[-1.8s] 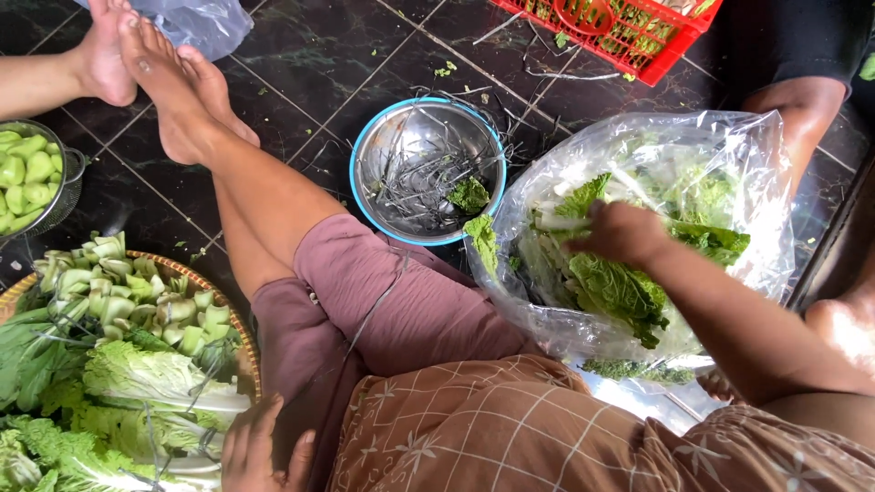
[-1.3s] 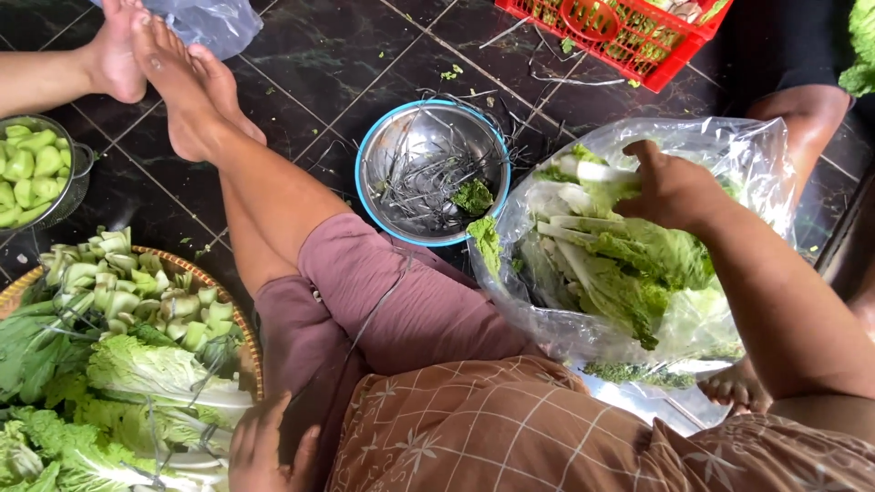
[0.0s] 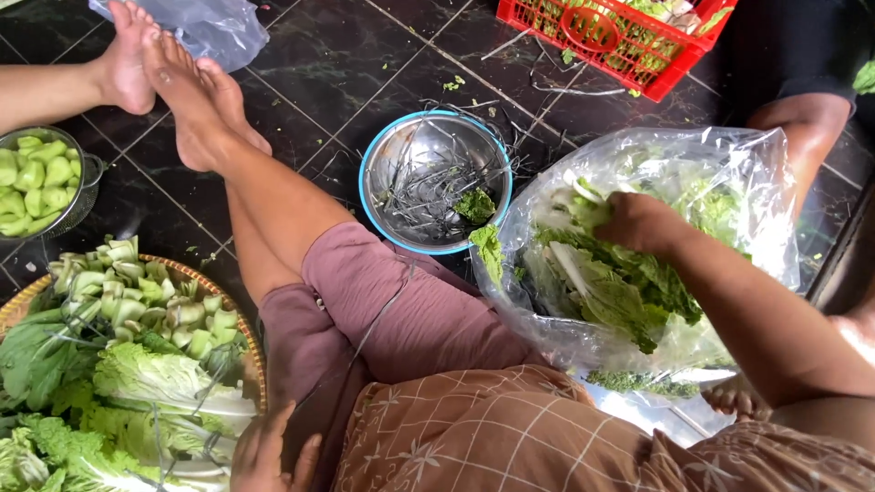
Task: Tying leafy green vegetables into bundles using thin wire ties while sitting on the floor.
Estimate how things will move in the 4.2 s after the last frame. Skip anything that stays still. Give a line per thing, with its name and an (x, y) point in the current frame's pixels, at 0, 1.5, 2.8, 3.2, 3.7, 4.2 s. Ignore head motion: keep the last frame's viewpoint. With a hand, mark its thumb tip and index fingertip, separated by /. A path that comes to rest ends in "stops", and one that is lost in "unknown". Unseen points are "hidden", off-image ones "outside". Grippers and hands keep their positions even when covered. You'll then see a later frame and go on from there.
bunch of napa cabbage leaves: (608, 239) (315, 404) (316, 352) (312, 356) (322, 348) (321, 357)
left hand: (314, 435)/(291, 403) (304, 388)/(369, 357) (358, 363)/(311, 366) (304, 362)/(318, 356) (324, 369)/(329, 366) (318, 411)/(317, 431)
right hand: (597, 239)/(604, 242) (353, 386)/(319, 380) (381, 356)/(354, 337) (366, 402)/(330, 412) (338, 347)/(345, 320) (371, 312)/(407, 299)

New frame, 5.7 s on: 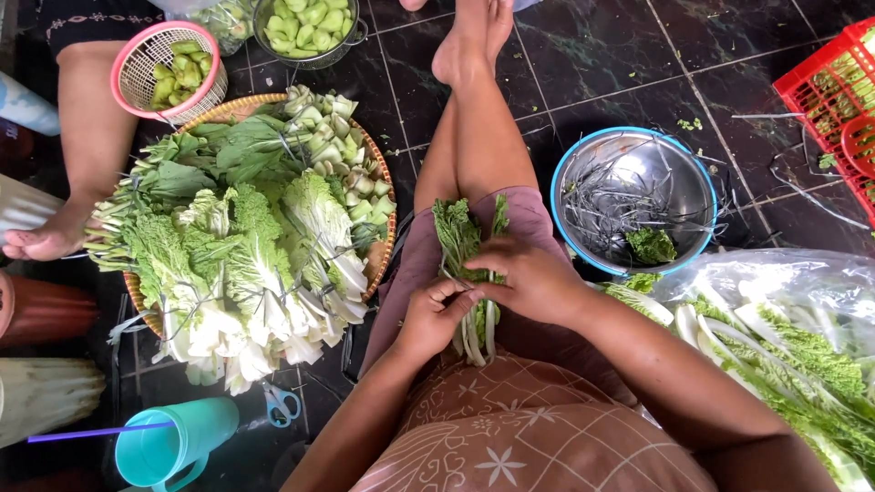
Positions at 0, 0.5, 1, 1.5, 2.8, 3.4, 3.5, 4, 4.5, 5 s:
thin gray wire tie: (468, 283) (471, 292) (475, 297) (466, 293) (480, 298) (466, 297) (465, 297) (468, 300) (462, 302) (460, 303)
left hand: (480, 291)/(473, 295) (467, 282)/(470, 288) (473, 295)/(475, 292) (463, 296)/(467, 297) (478, 297)/(469, 289) (463, 290)/(466, 298) (457, 287)/(463, 297) (464, 297)/(460, 293) (458, 299)/(439, 281) (460, 305)/(440, 274)
right hand: (476, 288)/(474, 275) (477, 303)/(472, 294) (486, 293)/(484, 290) (484, 297)/(475, 288) (487, 297)/(482, 291) (474, 299)/(478, 300) (471, 305)/(480, 308) (475, 304)/(479, 301) (469, 302)/(474, 299) (464, 303)/(473, 305)

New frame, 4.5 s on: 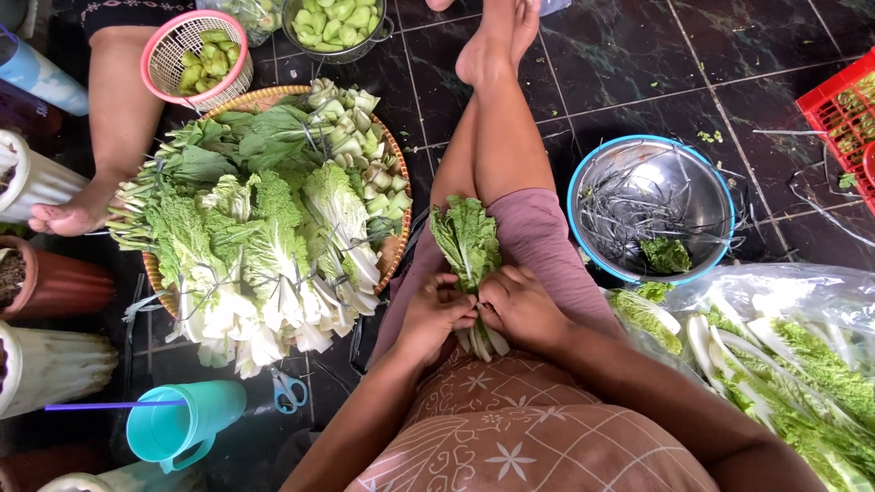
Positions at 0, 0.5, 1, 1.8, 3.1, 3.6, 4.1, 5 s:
bunch of napa cabbage leaves: (470, 267) (471, 265) (473, 268) (380, 225) (185, 247) hidden hidden hidden
left hand: (471, 298)/(453, 280) (473, 305)/(454, 273) (453, 297)/(444, 267) (404, 277)/(341, 239) (171, 282)/(165, 272) unknown
right hand: (482, 302)/(488, 299) (479, 302)/(487, 305) (495, 315)/(504, 320) (545, 274)/(546, 261) (499, 289)/(497, 269) (493, 292)/(489, 274) (530, 300)/(523, 289) (639, 162)/(644, 152)

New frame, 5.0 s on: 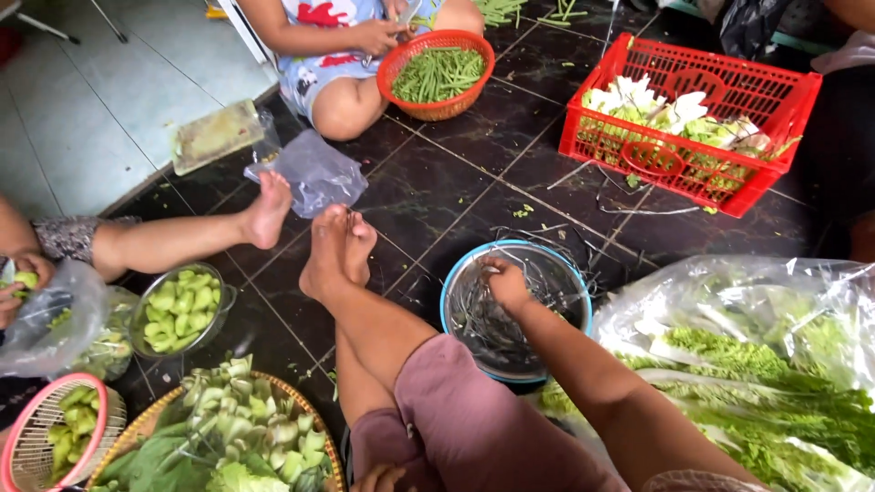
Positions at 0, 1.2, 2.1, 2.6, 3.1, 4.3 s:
bunch of napa cabbage leaves: (711, 410) (711, 410) (714, 407) (701, 410) (693, 409) (674, 383)
thin gray wire tie: (489, 271) (483, 476) (515, 460) stops
left hand: (405, 467)/(398, 448) outside unknown
right hand: (482, 273)/(481, 261) (514, 455)/(505, 447) (645, 421)/(660, 377) (652, 392)/(660, 367) (649, 400)/(651, 386) (615, 379)/(608, 344)

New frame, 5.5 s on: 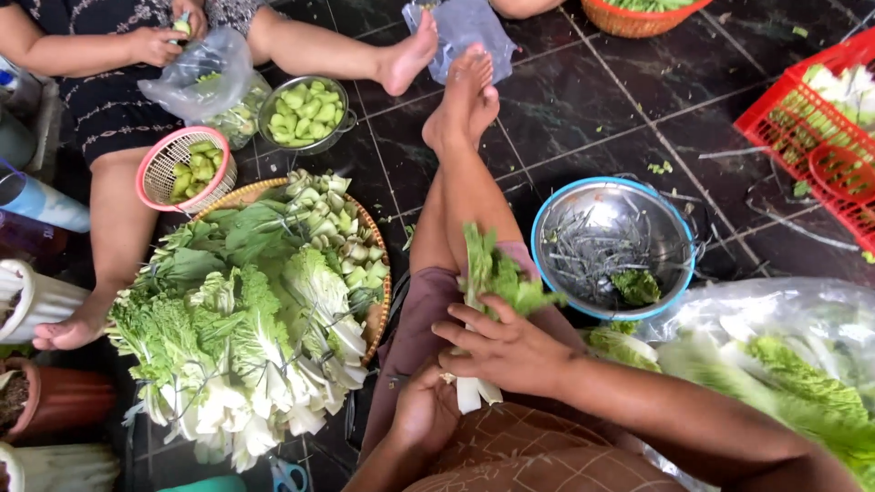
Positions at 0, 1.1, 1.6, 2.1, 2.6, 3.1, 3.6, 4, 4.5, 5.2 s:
bunch of napa cabbage leaves: (489, 307) (481, 334) (481, 323) (490, 309) (485, 307) (521, 283) (468, 334) stops
thin gray wire tie: (547, 370) (547, 370) (547, 370) (547, 370) (547, 370) (489, 368) (429, 367) (442, 370) (518, 353) (466, 356)
left hand: (450, 364)/(457, 354) (487, 371)/(497, 366) (495, 383)/(497, 361) (488, 375)/(491, 343) (479, 370)/(461, 318) (426, 365)/(423, 341) (412, 371)/(402, 346) (424, 373)/(404, 392) (429, 367)/(419, 372) (483, 351)/(478, 356)
right hand: (479, 349)/(445, 359) (511, 394)/(483, 380) (510, 343)/(494, 320) (487, 347)/(480, 320) (480, 361)/(473, 318) (519, 328)/(522, 314) (468, 371)/(479, 339) (506, 350)/(512, 345) (546, 352)/(540, 342) (460, 347)/(457, 342)

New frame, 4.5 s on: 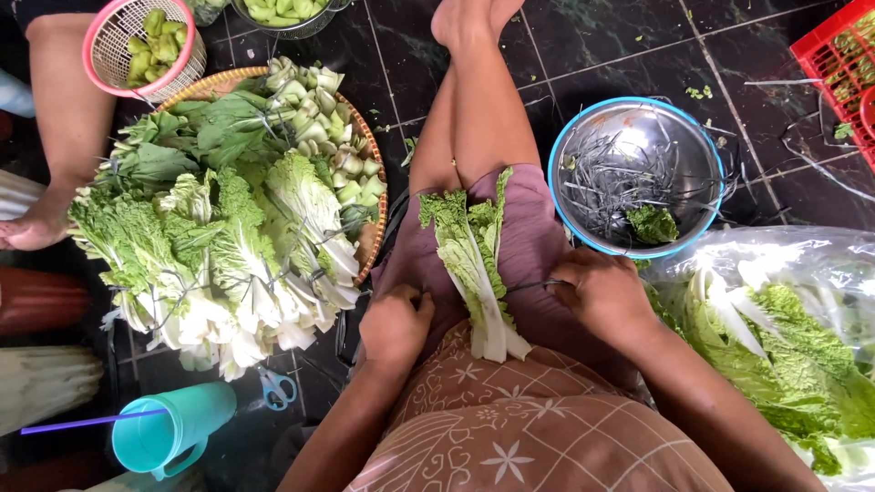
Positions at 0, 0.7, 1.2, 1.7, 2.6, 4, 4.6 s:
thin gray wire tie: (520, 287) (470, 288) (476, 285) (483, 280) (483, 288) (486, 289) (478, 300)
left hand: (428, 296)/(416, 301) (490, 285)/(484, 290) (469, 277)/(475, 282) (478, 290)/(481, 290) (469, 289)/(475, 290) (481, 294)/(481, 296) (475, 287)/(476, 292)
right hand: (555, 289)/(549, 279) (468, 281)/(464, 274) (480, 295)/(487, 298) (481, 292)/(483, 280) (506, 281)/(502, 286) (496, 293)/(475, 282) (485, 308)/(484, 309)

